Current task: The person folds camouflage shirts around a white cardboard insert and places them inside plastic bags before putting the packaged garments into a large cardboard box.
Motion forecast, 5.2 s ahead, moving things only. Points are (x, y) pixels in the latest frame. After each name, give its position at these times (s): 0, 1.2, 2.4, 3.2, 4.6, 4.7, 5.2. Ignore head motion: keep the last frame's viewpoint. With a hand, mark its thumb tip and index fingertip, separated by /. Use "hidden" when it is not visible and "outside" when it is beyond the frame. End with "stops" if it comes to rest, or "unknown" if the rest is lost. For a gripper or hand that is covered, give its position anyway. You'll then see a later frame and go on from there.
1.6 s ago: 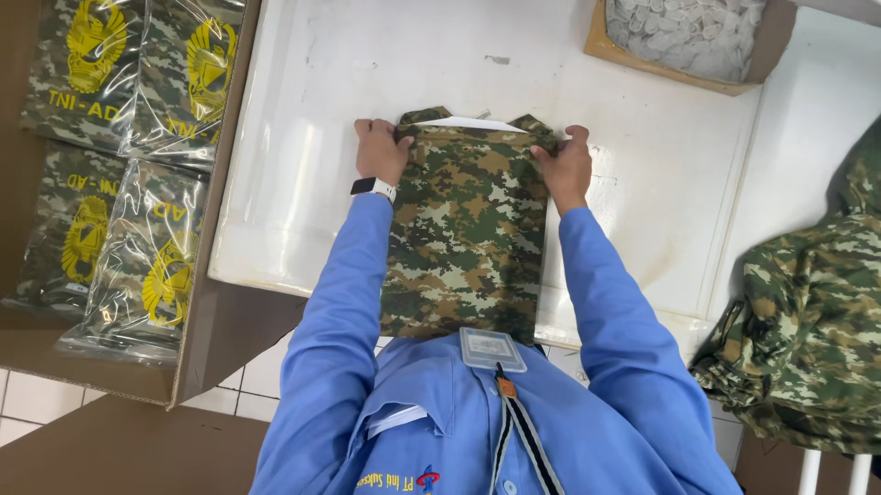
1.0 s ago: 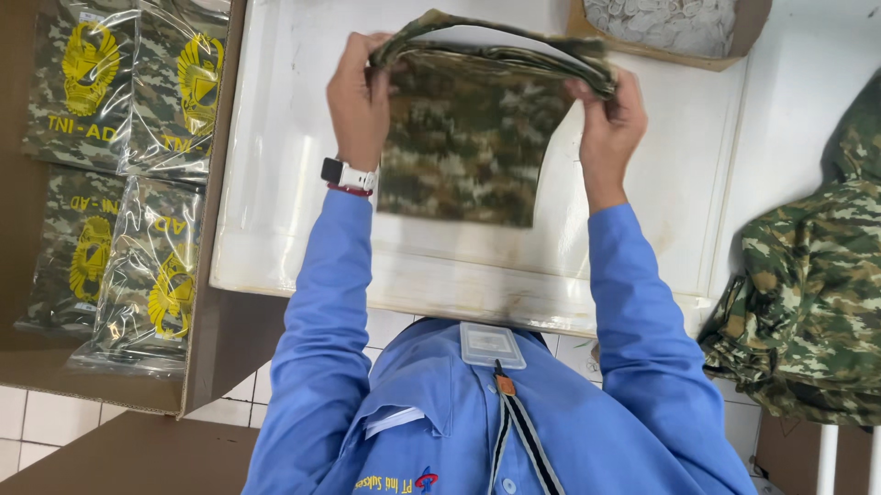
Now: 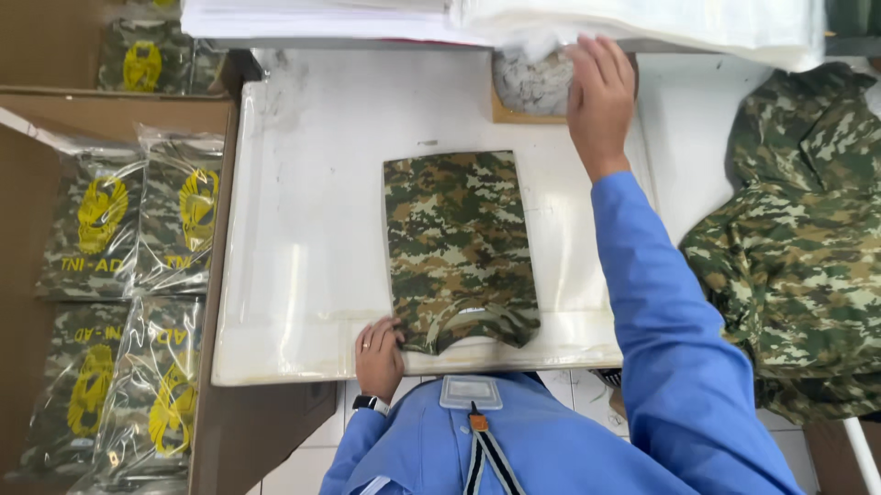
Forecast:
clear plastic bag with yellow emblem: (647, 21) outside (464, 246) (482, 265) (267, 69) (247, 68) (413, 105)
left hand: (388, 345)/(400, 343) (381, 316)/(388, 306) (437, 327)/(437, 327) (512, 310)/(519, 306) (124, 124)/(126, 111) (162, 157)/(158, 156) (383, 158)/(380, 153)
right hand: (585, 68)/(566, 52) (577, 27)/(546, 16) (533, 329)/(535, 328) (518, 316)/(529, 319) (358, 28)/(363, 21) (371, 69)/(368, 52) (512, 149)/(518, 149)

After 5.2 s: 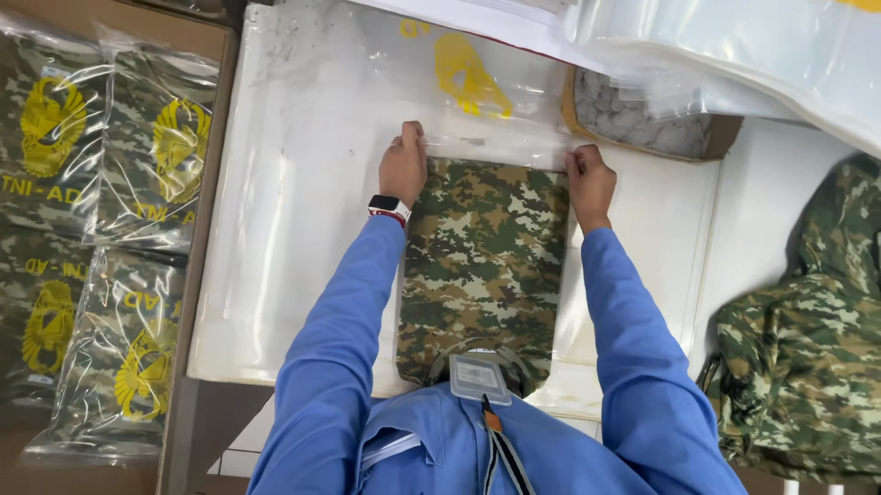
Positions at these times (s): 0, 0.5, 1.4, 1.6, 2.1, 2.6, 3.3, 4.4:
folded camouflage shirt: (485, 268) (485, 268) (479, 287) (484, 284) (482, 274) (473, 271) (472, 275) (349, 265)
clear plastic bag with yellow emblem: (471, 80) (485, 85) (478, 113) (478, 108) (463, 102) (468, 97) (473, 290) (339, 292)
left hand: (419, 141)/(417, 135) (421, 150)/(422, 145) (415, 153)/(406, 142) (417, 157)/(404, 143) (405, 213)/(402, 209) (388, 199)/(380, 192) (389, 414)/(388, 420) (331, 372)/(310, 364)
right hand: (571, 156)/(578, 157) (571, 169)/(575, 176) (426, 248)/(406, 245) (415, 236)/(416, 242) (429, 228)/(412, 226) (550, 199)/(554, 206) (544, 418)/(552, 417) (379, 358)/(388, 338)

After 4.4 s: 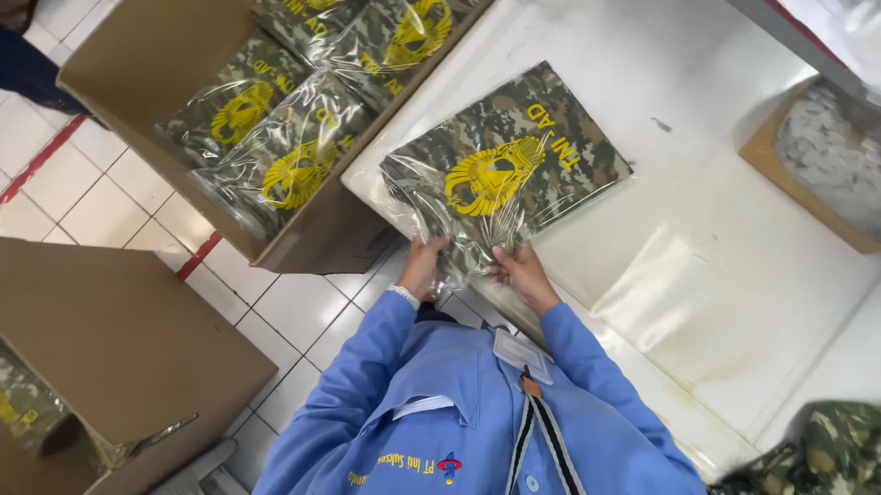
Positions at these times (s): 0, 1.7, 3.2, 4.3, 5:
folded camouflage shirt: (507, 168) (302, 124) hidden hidden hidden
clear plastic bag with yellow emblem: (496, 176) (311, 130) hidden hidden hidden
left hand: (452, 232)/(428, 228) (293, 176)/(294, 179) outside outside outside
right hand: (493, 247)/(504, 241) (599, 292)/(601, 284) outside outside outside

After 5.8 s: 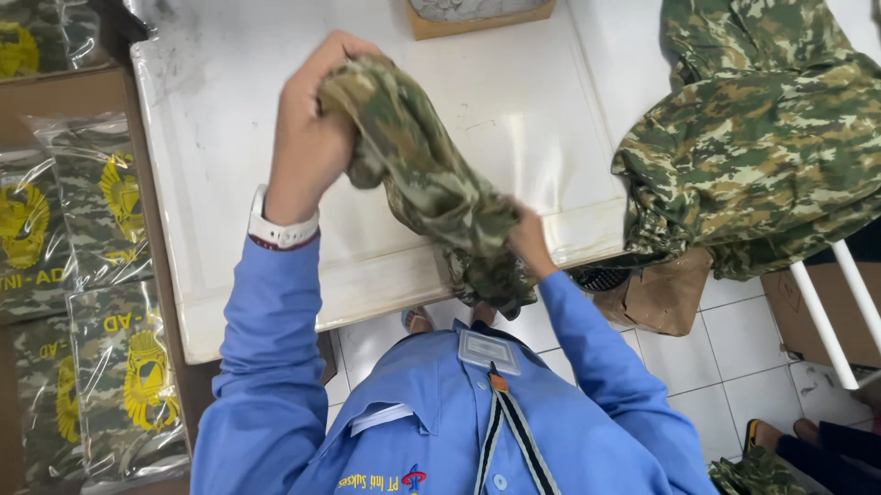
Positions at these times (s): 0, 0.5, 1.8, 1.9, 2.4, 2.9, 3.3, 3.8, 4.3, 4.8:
camouflage T-shirt: (434, 179) (440, 167) (402, 211) (400, 212) (405, 196) (394, 166) (396, 176) (381, 162) stops
left hand: (365, 93)/(385, 79) (233, 83)/(240, 69) (298, 274)/(288, 249) (279, 265)/(263, 241) (274, 169)/(251, 150) (282, 157)/(249, 143) (258, 325)/(231, 312) (246, 329)/(224, 313) stops
right hand: (499, 219)/(496, 199) (581, 235)/(587, 216) (548, 177)/(556, 153) (540, 164)/(548, 141) (523, 99)/(536, 78) (497, 95)/(514, 67) (575, 186)/(596, 166) outside outside outside

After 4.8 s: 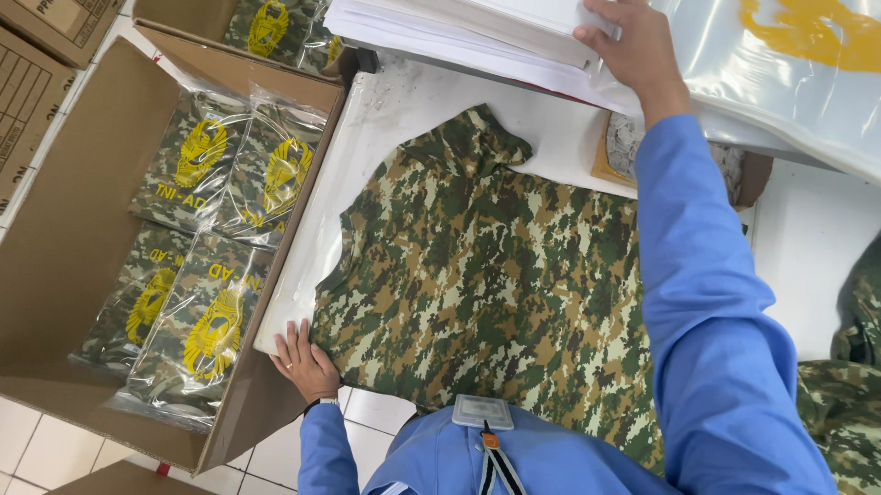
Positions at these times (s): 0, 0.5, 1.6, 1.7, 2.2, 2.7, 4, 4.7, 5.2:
white cardboard insert: (509, 11) (507, 10) outside outside (534, 4) (472, 39) (458, 300) (472, 270) (458, 272)
left hand: (313, 347)/(305, 321) (314, 343)/(306, 320) (574, 77)/(586, 55) (572, 82)/(586, 57) (560, 109)/(580, 65) (570, 106)/(587, 80) (491, 433)/(504, 415) (331, 347)/(303, 326) (371, 347)/(358, 319)
right hand: (579, 30)/(589, 3) (589, 18)/outside (556, 108)/(612, 56) (558, 109)/(611, 53) (558, 110)/(606, 50) (603, 94)/(632, 57) (560, 322)/(568, 328) (521, 327)/(530, 311) (506, 314)/(516, 299)

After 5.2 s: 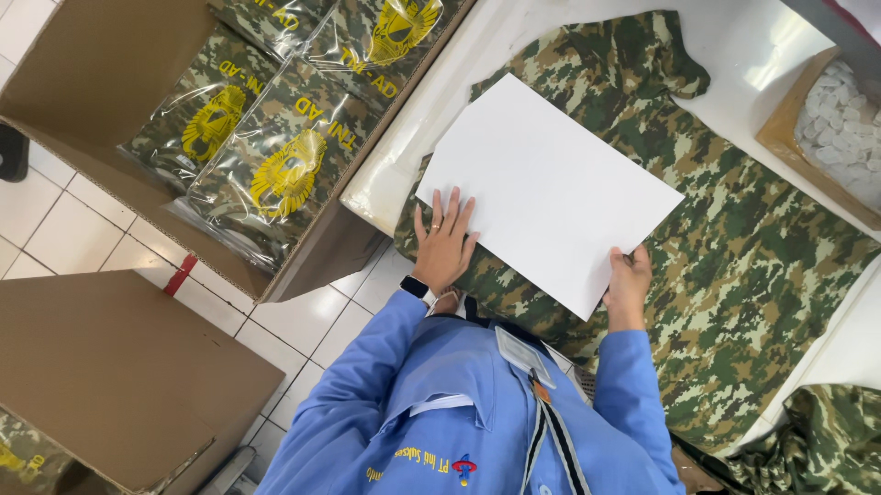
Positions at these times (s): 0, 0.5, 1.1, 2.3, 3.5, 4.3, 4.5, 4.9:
camouflage T-shirt: (674, 241) (674, 241) (703, 206) (648, 262) (631, 261) (618, 280) (627, 279) (635, 254)
white cardboard insert: (546, 193) (523, 200) (479, 231) stops
left hand: (475, 232)/(471, 199) (475, 230)/(466, 192) (524, 59)/(527, 52) (467, 145)/(482, 144) (498, 218)/(501, 199) (417, 308)/(391, 307) (433, 251)/(425, 270) (525, 159)/(510, 161)
right hand: (614, 247)/(628, 235) (616, 251)/(648, 237) (670, 223)/(683, 219) (623, 176)/(653, 156) (789, 377)/(796, 374) (700, 460)/(708, 460) (774, 469)/(785, 463) (779, 382)/(792, 383)

